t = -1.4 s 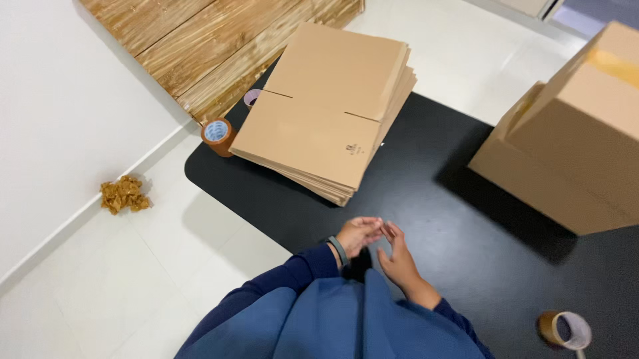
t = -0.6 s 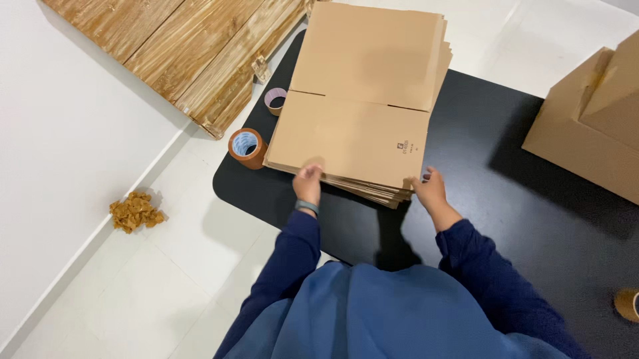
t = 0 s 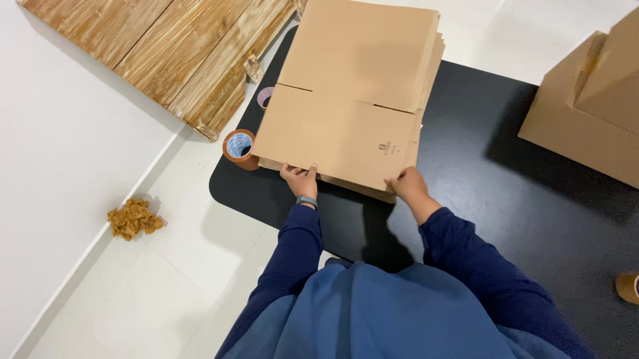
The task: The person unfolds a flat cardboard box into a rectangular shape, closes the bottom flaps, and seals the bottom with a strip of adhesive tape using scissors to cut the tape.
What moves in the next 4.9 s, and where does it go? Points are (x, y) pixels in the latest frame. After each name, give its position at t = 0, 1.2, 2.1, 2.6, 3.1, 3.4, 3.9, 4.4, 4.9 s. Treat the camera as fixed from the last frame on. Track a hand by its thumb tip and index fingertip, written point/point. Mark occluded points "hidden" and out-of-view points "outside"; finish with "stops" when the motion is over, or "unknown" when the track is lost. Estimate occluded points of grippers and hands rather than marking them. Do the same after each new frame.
brown cardboard box: (346, 96) (447, 177) (622, 229) outside (624, 214) outside outside outside outside
left hand: (313, 166)/(288, 165) (329, 197)/(327, 183) (437, 185)/(426, 163) (448, 175)/(448, 167) (524, 201)/(519, 184) (575, 300)/(585, 262) (608, 276)/(602, 240) (594, 239)/(581, 228) (570, 255)/(559, 252)
right hand: (388, 180)/(399, 178) (567, 182)/(563, 188) outside outside outside outside outside outside outside

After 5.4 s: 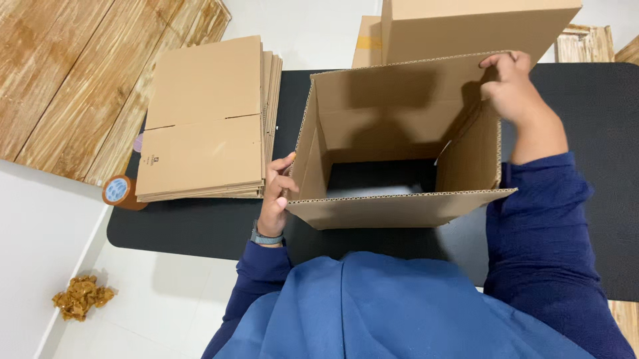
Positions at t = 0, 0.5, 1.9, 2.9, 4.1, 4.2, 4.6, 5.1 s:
brown cardboard box: (397, 145) (380, 149) (385, 156) (388, 163) (383, 162) (386, 163) stops
yellow-brown packing tape roll: (497, 179) (497, 179) (497, 179) (497, 179) (497, 179) (497, 179) (480, 186) (485, 133)
left hand: (282, 195)/(298, 193) (254, 209)/(316, 180) (305, 188)/(276, 159) (309, 186)/(301, 161) (407, 200)/(394, 159) (409, 198)/(393, 159) (398, 185)/(390, 155) (388, 174)/(389, 152)
right hand: (486, 93)/(483, 69) (477, 150)/(449, 129) (453, 205)/(504, 175) (411, 173)/(427, 143) (466, 177)/(460, 170) (512, 178)/(503, 169) (487, 197)/(483, 194) (497, 153)/(495, 139)

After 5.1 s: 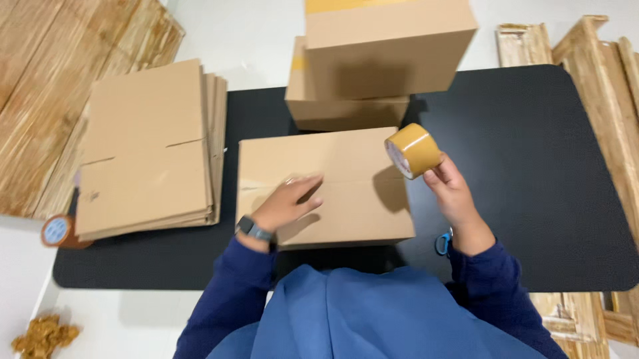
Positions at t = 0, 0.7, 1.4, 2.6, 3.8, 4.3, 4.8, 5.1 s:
yellow-brown packing tape roll: (412, 151) (309, 184) (317, 188) (307, 191) stops
left hand: (322, 200)/(325, 176) (306, 192)/(298, 162) (305, 206)/(302, 172) (315, 217)/(303, 211) (321, 218)/(305, 215) (323, 217)/(308, 216) (319, 215)/(309, 207) (317, 214)/(313, 188)
right hand: (423, 170)/(420, 157) (315, 215)/(334, 168) (310, 195)/(324, 154) (312, 201)/(321, 189) (318, 207)/(325, 193) (329, 191)/(331, 197) (327, 205)/(326, 211) (325, 208)/(328, 216)

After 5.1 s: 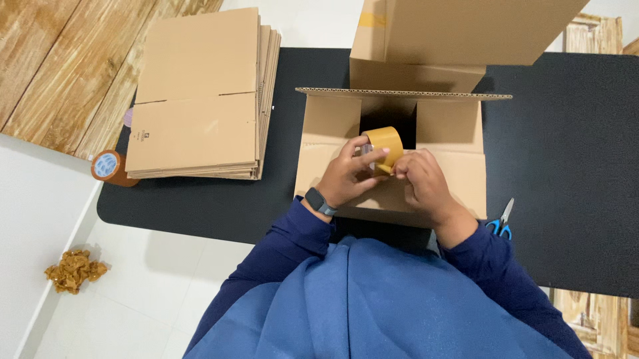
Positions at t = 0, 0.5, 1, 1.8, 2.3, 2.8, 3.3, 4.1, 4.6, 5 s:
yellow-brown packing tape roll: (382, 150) (386, 148) (369, 151) (340, 118) (343, 117) (326, 125) (328, 125) (337, 123) (337, 132) (340, 133)
left hand: (380, 178)/(386, 148) (386, 177)/(385, 168) (344, 149)/(338, 131) (314, 117)/(310, 112) (299, 119)/(311, 122) (288, 141)/(297, 139) (296, 142)/(295, 139) (307, 137)/(308, 136) (289, 143)/(292, 147) (298, 141)/(301, 146)
right hand: (397, 170)/(399, 179) (390, 173)/(391, 173) (405, 171)/(415, 113) (352, 166)/(366, 89) (352, 125)/(360, 111) (336, 133)/(332, 106) (340, 135)/(342, 112) (349, 130)/(349, 110) (345, 134)/(333, 107) (350, 139)/(330, 115)

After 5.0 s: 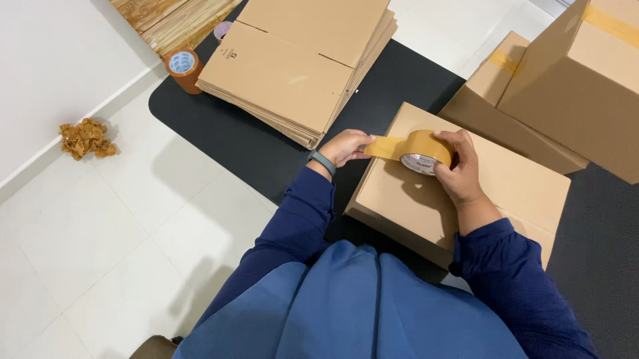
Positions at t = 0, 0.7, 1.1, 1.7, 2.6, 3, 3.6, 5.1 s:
brown cardboard box: (459, 187) (459, 187) (459, 187) (470, 192) (460, 200) (457, 203) stops
yellow-brown packing tape roll: (426, 153) (428, 152) (428, 150) (444, 156) (512, 195) (508, 201) (554, 230) (552, 260)
left hand: (376, 137)/(375, 142) (382, 140)/(378, 149) (366, 145)/(347, 141) (420, 192)/(396, 136) (415, 189)/(398, 139) (417, 190)/(403, 142) (415, 192)/(402, 143) (416, 188)/(410, 147)
right hand: (439, 164)/(437, 133) (439, 166)/(437, 135) (441, 165)/(438, 129) (456, 168)/(446, 134) (525, 206)/(514, 173) (518, 218)/(548, 195) (573, 241)/(558, 208) (554, 264)/(558, 240)

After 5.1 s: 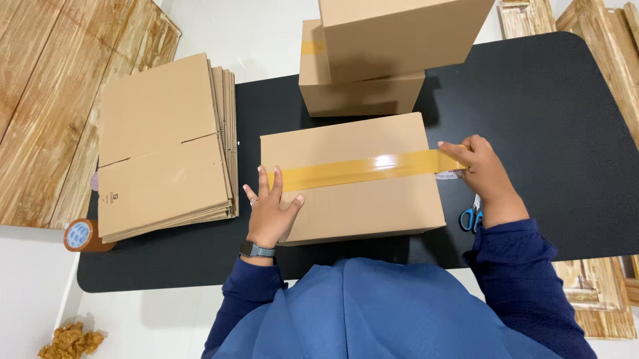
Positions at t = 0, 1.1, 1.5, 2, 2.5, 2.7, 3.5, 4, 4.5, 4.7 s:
yellow-brown packing tape roll: (452, 162) (432, 167) (440, 167) (444, 170) (448, 170) (447, 168) (453, 168) (456, 169) (456, 164) (463, 161)
blue-handled scissors: (472, 214) (472, 214) (472, 214) (472, 214) (475, 206) (470, 212) (449, 215) (447, 201) (444, 200) (449, 199)
left hand: (302, 198)/(277, 170) (446, 202)/(430, 161) (441, 153)/(445, 141) (443, 167)/(441, 158) (446, 167)/(445, 159) (445, 166)/(444, 157) (454, 166)/(452, 161) (457, 161)/(455, 158) (458, 160)/(456, 159) (462, 155)/(459, 154)
right hand: (458, 163)/(443, 145) (441, 169)/(425, 153) (447, 167)/(459, 148) (467, 205)/(473, 206) (466, 221)/(472, 219) (460, 224)/(478, 221) (464, 226)/(440, 218) (457, 208)/(444, 198) (448, 207)/(436, 199) (457, 205)/(443, 198)

